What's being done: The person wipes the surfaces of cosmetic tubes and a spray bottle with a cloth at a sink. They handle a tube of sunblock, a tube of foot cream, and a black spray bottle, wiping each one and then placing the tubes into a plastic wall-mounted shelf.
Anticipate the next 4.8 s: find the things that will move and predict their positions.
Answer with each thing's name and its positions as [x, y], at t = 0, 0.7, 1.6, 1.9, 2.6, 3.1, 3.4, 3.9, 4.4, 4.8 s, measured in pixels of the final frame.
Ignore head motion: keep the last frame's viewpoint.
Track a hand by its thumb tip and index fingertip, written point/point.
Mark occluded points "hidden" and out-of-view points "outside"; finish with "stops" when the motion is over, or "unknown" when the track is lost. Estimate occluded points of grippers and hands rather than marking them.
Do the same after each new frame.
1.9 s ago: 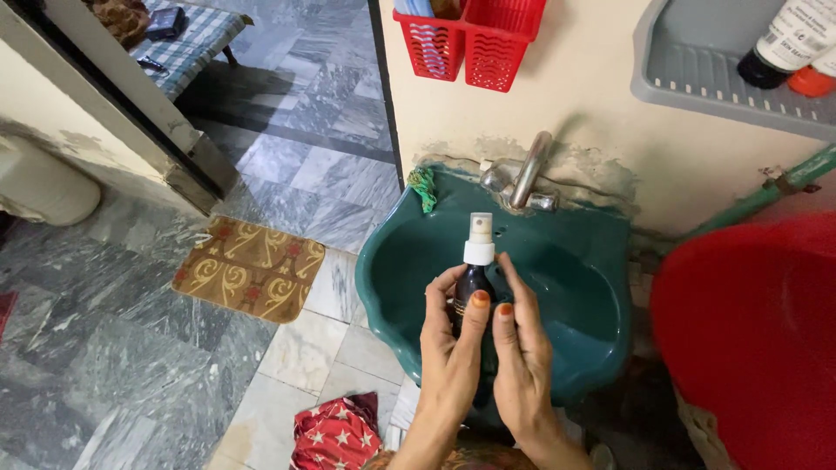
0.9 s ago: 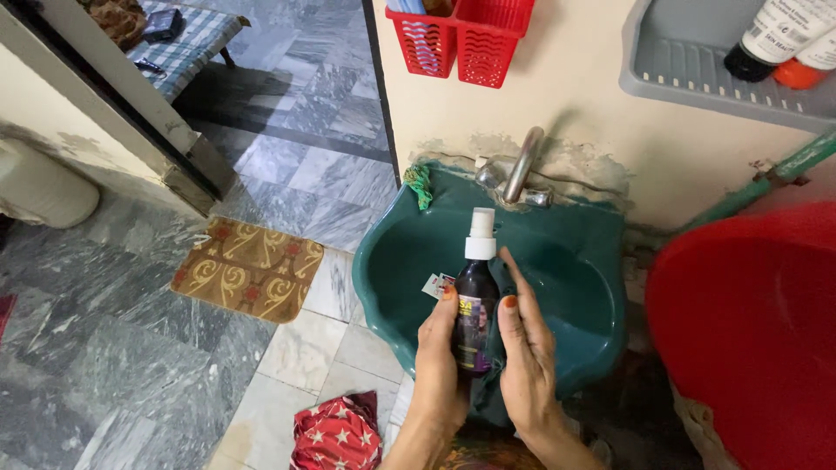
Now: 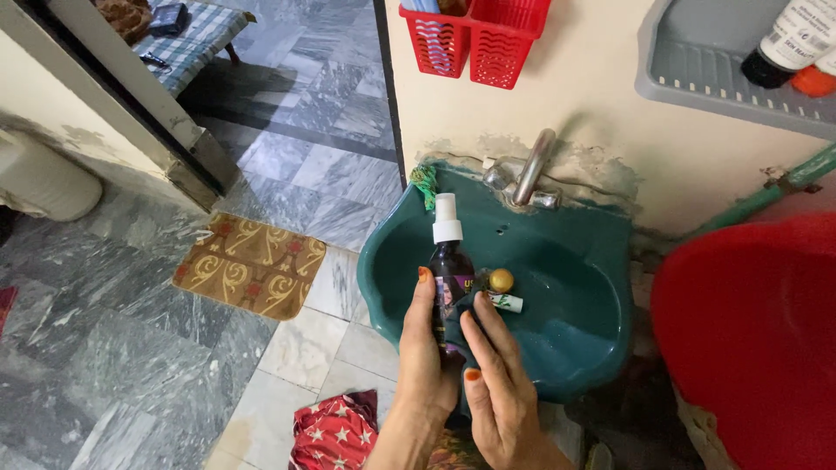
black spray bottle with white nozzle: [452, 278] [469, 290] [471, 302] [463, 301] [466, 302] [454, 293] [443, 290] [465, 288] [454, 281] [464, 289]
dark teal cloth: [465, 334] [489, 364] [488, 352] [473, 353] [484, 348] [474, 340] [464, 356] [484, 354] [468, 365] [486, 344]
left hand: [421, 280]/[456, 282] [441, 289]/[468, 287] [448, 297]/[472, 288] [437, 294]/[472, 285] [439, 294]/[466, 285] [434, 286]/[465, 284] [421, 279]/[454, 287] [463, 290]/[474, 283] [425, 274]/[453, 279] [436, 285]/[465, 269]
right hand: [475, 370]/[471, 315] [509, 295]/[491, 253] [500, 303]/[493, 258] [486, 333]/[486, 273] [504, 320]/[499, 261] [493, 323]/[484, 265] [484, 346]/[475, 289] [505, 298]/[490, 253] [488, 342]/[484, 286] [504, 308]/[496, 256]

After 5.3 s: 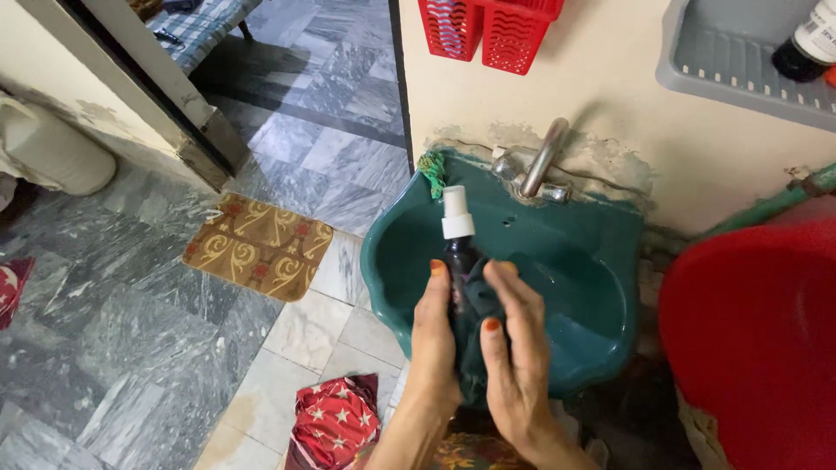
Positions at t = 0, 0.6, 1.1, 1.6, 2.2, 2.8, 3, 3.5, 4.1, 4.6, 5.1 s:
black spray bottle with white nozzle: [461, 272] [451, 264] [443, 273] [443, 268] [470, 285] [448, 267] [447, 269] [471, 287] [494, 290] [501, 297] [509, 318]
dark teal cloth: [474, 329] [468, 332] [492, 349] [448, 340] [493, 338] [461, 344] [459, 354] [490, 340] [503, 355] [513, 361] [526, 375]
left hand: [434, 271]/[471, 276] [419, 263]/[464, 270] [410, 269]/[444, 263] [416, 269]/[439, 262] [439, 277]/[466, 273] [420, 264]/[454, 267] [414, 259]/[453, 276] [436, 281]/[459, 275] [478, 307]/[476, 278] [506, 318]/[475, 297] [474, 301]/[501, 298]
right hand: [492, 322]/[496, 270] [450, 340]/[459, 289] [522, 299]/[523, 270] [458, 342]/[458, 284] [507, 277]/[498, 233] [478, 330]/[486, 271] [476, 342]/[483, 278] [512, 285]/[496, 241] [495, 277]/[478, 255] [502, 270]/[486, 274] [517, 278]/[486, 288]

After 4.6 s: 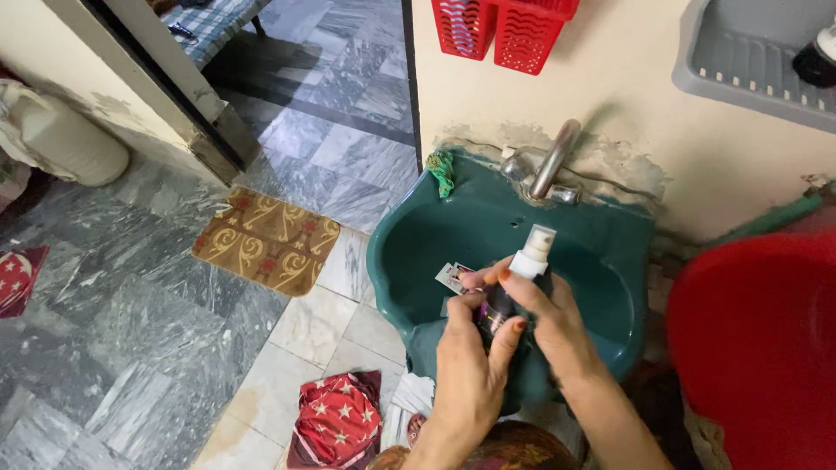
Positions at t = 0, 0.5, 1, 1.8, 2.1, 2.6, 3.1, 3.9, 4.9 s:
black spray bottle with white nozzle: [508, 300] [517, 323] [523, 303] [494, 315] [476, 300] [473, 303] [454, 302] [445, 311] [434, 290]
dark teal cloth: [520, 366] [532, 380] [520, 372] [502, 354] [489, 368] [492, 367] [476, 366] [517, 352] [466, 368]
left hand: [513, 322]/[483, 300] [481, 304]/[509, 302] [481, 298]/[506, 298] [461, 284]/[490, 275] [451, 277]/[485, 264] [452, 281]/[475, 265] [427, 281]/[458, 271] [414, 280]/[448, 275] [414, 274]/[433, 268]
right hand: [510, 274]/[494, 277] [526, 283]/[494, 291] [544, 256]/[511, 263] [509, 284]/[508, 244] [466, 336]/[507, 259] [497, 299]/[500, 254] [475, 321]/[488, 269] [568, 274]/[507, 281] [508, 396]/[463, 316]

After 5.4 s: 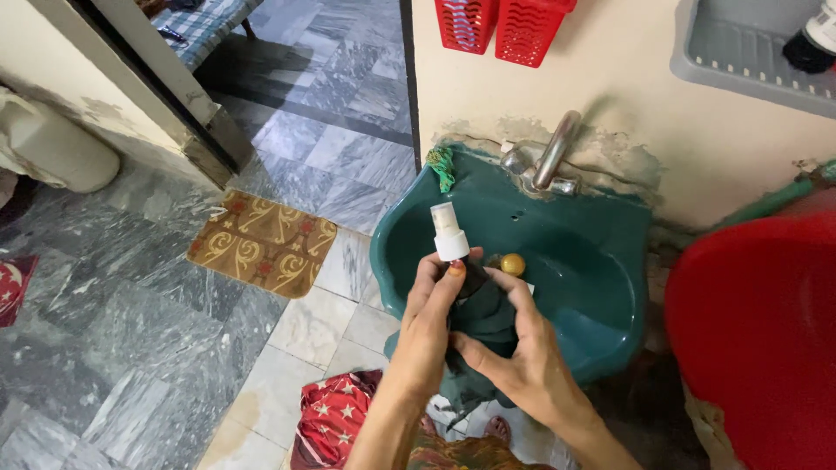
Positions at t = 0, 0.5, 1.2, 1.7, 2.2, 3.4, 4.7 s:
black spray bottle with white nozzle: [462, 283] [459, 311] [463, 321] [494, 343] [504, 341] [486, 307] [456, 277]
dark teal cloth: [478, 339] [474, 347] [481, 386] [498, 412] [515, 417] [492, 374] [525, 355]
left hand: [452, 267]/[469, 258] [454, 244]/[458, 260] [443, 247]/[458, 268] [481, 255]/[511, 283] [431, 307]/[488, 251] [486, 265]/[453, 217] [445, 277]/[448, 255]
right hand: [455, 339]/[482, 275] [447, 369]/[469, 303] [471, 387]/[461, 357] [516, 406]/[475, 370] [532, 401]/[476, 349] [487, 369]/[491, 297] [522, 327]/[541, 281]

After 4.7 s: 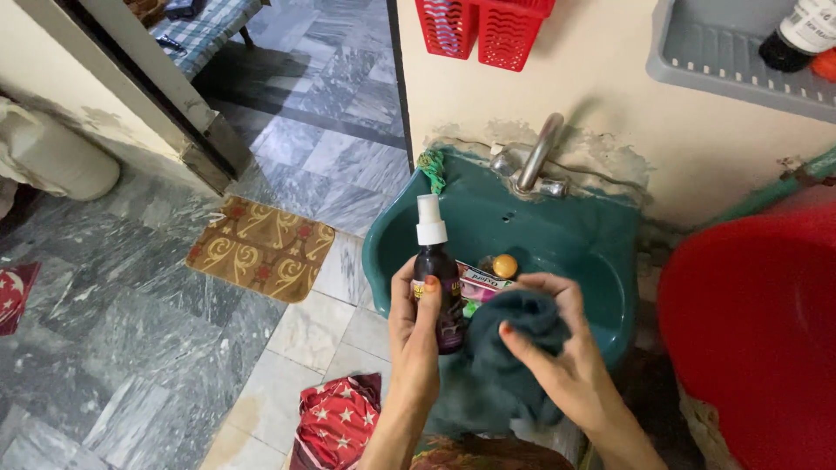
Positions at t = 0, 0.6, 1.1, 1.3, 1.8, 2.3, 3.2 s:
black spray bottle with white nozzle: [439, 282] [459, 287] [482, 301] [490, 296] [490, 292] [501, 295] [505, 284]
dark teal cloth: [507, 358] [471, 328] [511, 356] [513, 360] [516, 323] [521, 348] [539, 324]
left hand: [428, 282]/[431, 260] [441, 293]/[446, 257] [456, 300]/[467, 267] [457, 294]/[474, 258] [481, 299]/[470, 257] [487, 304]/[491, 278] [509, 296]/[502, 271]
right hand: [504, 330]/[522, 284] [475, 324]/[475, 289] [515, 297]/[510, 266] [522, 300]/[517, 270] [498, 311]/[523, 275] [518, 295]/[525, 269] [522, 304]/[547, 266]

